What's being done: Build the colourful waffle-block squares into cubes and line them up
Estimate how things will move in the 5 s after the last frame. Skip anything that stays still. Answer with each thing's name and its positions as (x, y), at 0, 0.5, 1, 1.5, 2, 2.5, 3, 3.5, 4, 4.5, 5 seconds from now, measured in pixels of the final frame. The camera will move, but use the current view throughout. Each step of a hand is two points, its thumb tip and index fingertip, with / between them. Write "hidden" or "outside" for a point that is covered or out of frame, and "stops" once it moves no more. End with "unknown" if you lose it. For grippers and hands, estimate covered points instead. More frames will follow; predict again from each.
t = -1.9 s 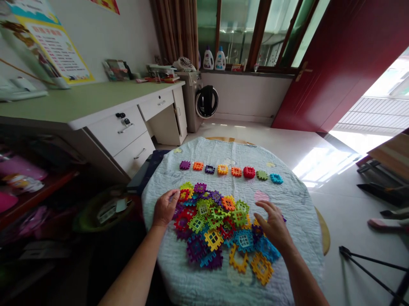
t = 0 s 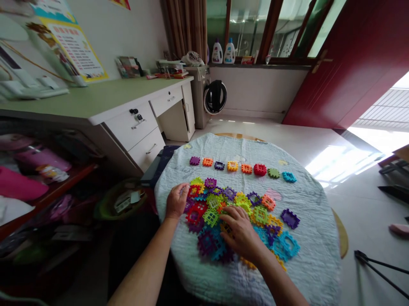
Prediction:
green window waffle square: hidden hidden hidden hidden hidden hidden (233, 217) (233, 215) (227, 215) (272, 187) (273, 171)
left hand: (187, 186)/(189, 186) (188, 186)/(189, 186) (189, 187)/(190, 187) (190, 188)/(190, 187) (190, 189)/(190, 188) (189, 189)/(190, 188) (193, 191)/(193, 185) (208, 201)/(209, 192) (195, 186)/(193, 182) (190, 182)/(190, 180) (189, 184)/(190, 182)
right hand: (223, 233)/(217, 219) (242, 221)/(230, 216) (207, 227)/(207, 226) (241, 209)/(237, 209) (256, 216)/(237, 203) (252, 201)/(246, 201) (253, 228)/(250, 217) (237, 223)/(234, 206) (227, 224)/(227, 214) (270, 192)/(267, 178) (274, 176)/(269, 167)

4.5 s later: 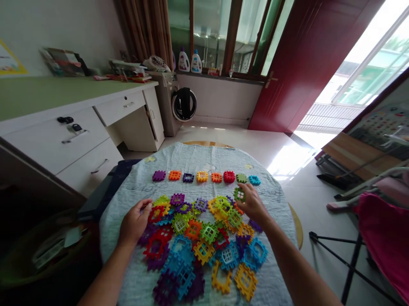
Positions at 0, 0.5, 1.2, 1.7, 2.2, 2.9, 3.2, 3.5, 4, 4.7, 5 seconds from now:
green window waffle square: (240, 195) (241, 176) stops
lime green waffle square: hidden hidden hidden hidden hidden hidden hidden hidden (223, 200) (231, 207) (226, 208)
right hand: (238, 201)/(235, 186) (242, 181)/(238, 173) (242, 181)/(239, 168) (253, 216)/(251, 210) (251, 216)/(250, 211) (232, 215)/(232, 204) (222, 213)/(225, 203) (221, 208)/(223, 198) (220, 200)/(218, 200) (232, 210)/(229, 202) (223, 216)/(219, 205)

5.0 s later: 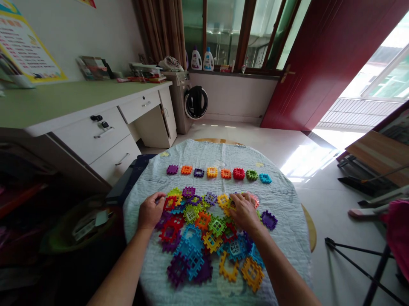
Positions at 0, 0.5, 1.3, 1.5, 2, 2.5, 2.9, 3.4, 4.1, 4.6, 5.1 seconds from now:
lime green waffle square: (234, 203) (252, 193) (242, 197) (242, 197) (241, 197) (248, 196) (264, 195) stops
right hand: (231, 210)/(227, 199) (250, 196)/(251, 186) (242, 201)/(244, 191) (242, 199)/(243, 190) (242, 202)/(241, 191) (247, 201)/(246, 188) (263, 199)/(261, 188) (265, 201)/(265, 191) (265, 200)/(263, 192) (265, 201)/(264, 191) (265, 199)/(266, 192)

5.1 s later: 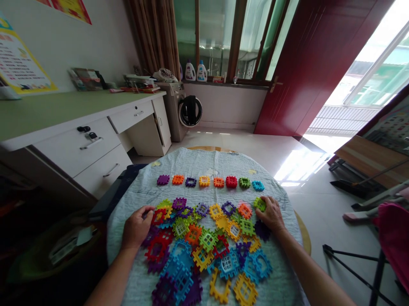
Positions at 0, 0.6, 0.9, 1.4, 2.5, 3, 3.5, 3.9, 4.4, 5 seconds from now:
lime green waffle square: (260, 204) (260, 204) (260, 204) (260, 204) (211, 195) stops
small orange waffle square: (219, 183) (219, 183) (219, 183) (219, 183) (219, 183) (217, 182) (185, 174) (176, 179) stops
right hand: (258, 208)/(259, 199) (258, 207)/(260, 199) (258, 207)/(260, 199) (258, 207)/(260, 199) (212, 199)/(213, 189) (218, 187)/(217, 183) (184, 180)/(187, 171) (174, 185)/(177, 176) (186, 173)/(188, 162) (213, 202)/(212, 194)

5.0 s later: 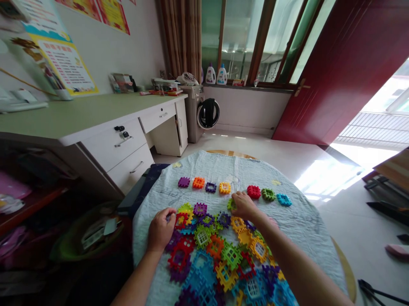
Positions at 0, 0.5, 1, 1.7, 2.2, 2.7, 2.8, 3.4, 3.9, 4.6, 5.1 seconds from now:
lime green waffle square: (231, 204) (236, 190) stops
left hand: (173, 215)/(176, 213) (173, 214)/(176, 213) (173, 214)/(176, 213) (173, 215)/(176, 213) (173, 214)/(176, 214) (173, 214)/(176, 213) (174, 214)/(175, 213) (174, 215)/(176, 213) (174, 215)/(176, 213) (173, 214)/(175, 212) (185, 226)/(183, 211)
right hand: (234, 212)/(233, 203) (240, 196)/(235, 189) (243, 192)/(240, 178) (237, 195)/(235, 190) (237, 195)/(234, 183) (299, 232)/(299, 225) (303, 239)/(302, 234) (300, 240)/(299, 237) (267, 226)/(269, 217) stops

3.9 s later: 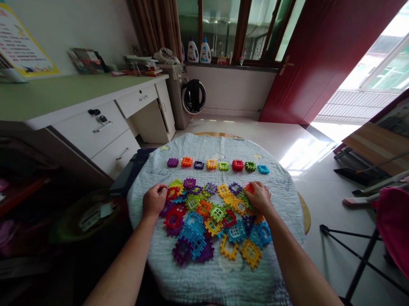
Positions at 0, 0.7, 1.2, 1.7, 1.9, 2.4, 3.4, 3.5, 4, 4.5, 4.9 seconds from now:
dark purple waffle square: (196, 190) (196, 190) (196, 190) (196, 190) (196, 190) (193, 190) (233, 184) (243, 179) (233, 186) (233, 187) (219, 170)
left hand: (164, 189)/(167, 188) (163, 188)/(166, 187) (176, 197)/(173, 186) (166, 187)/(166, 185) (165, 187)/(165, 186) (167, 189)/(167, 187) stops
right hand: (247, 190)/(250, 184) (247, 190)/(252, 184) (248, 190)/(252, 184) (223, 184)/(223, 181) (193, 194)/(198, 186) (194, 194)/(191, 194) (229, 187)/(232, 180) (236, 182)/(241, 176) (232, 189)/(237, 186) (232, 191)/(237, 186) (217, 175)/(218, 167)

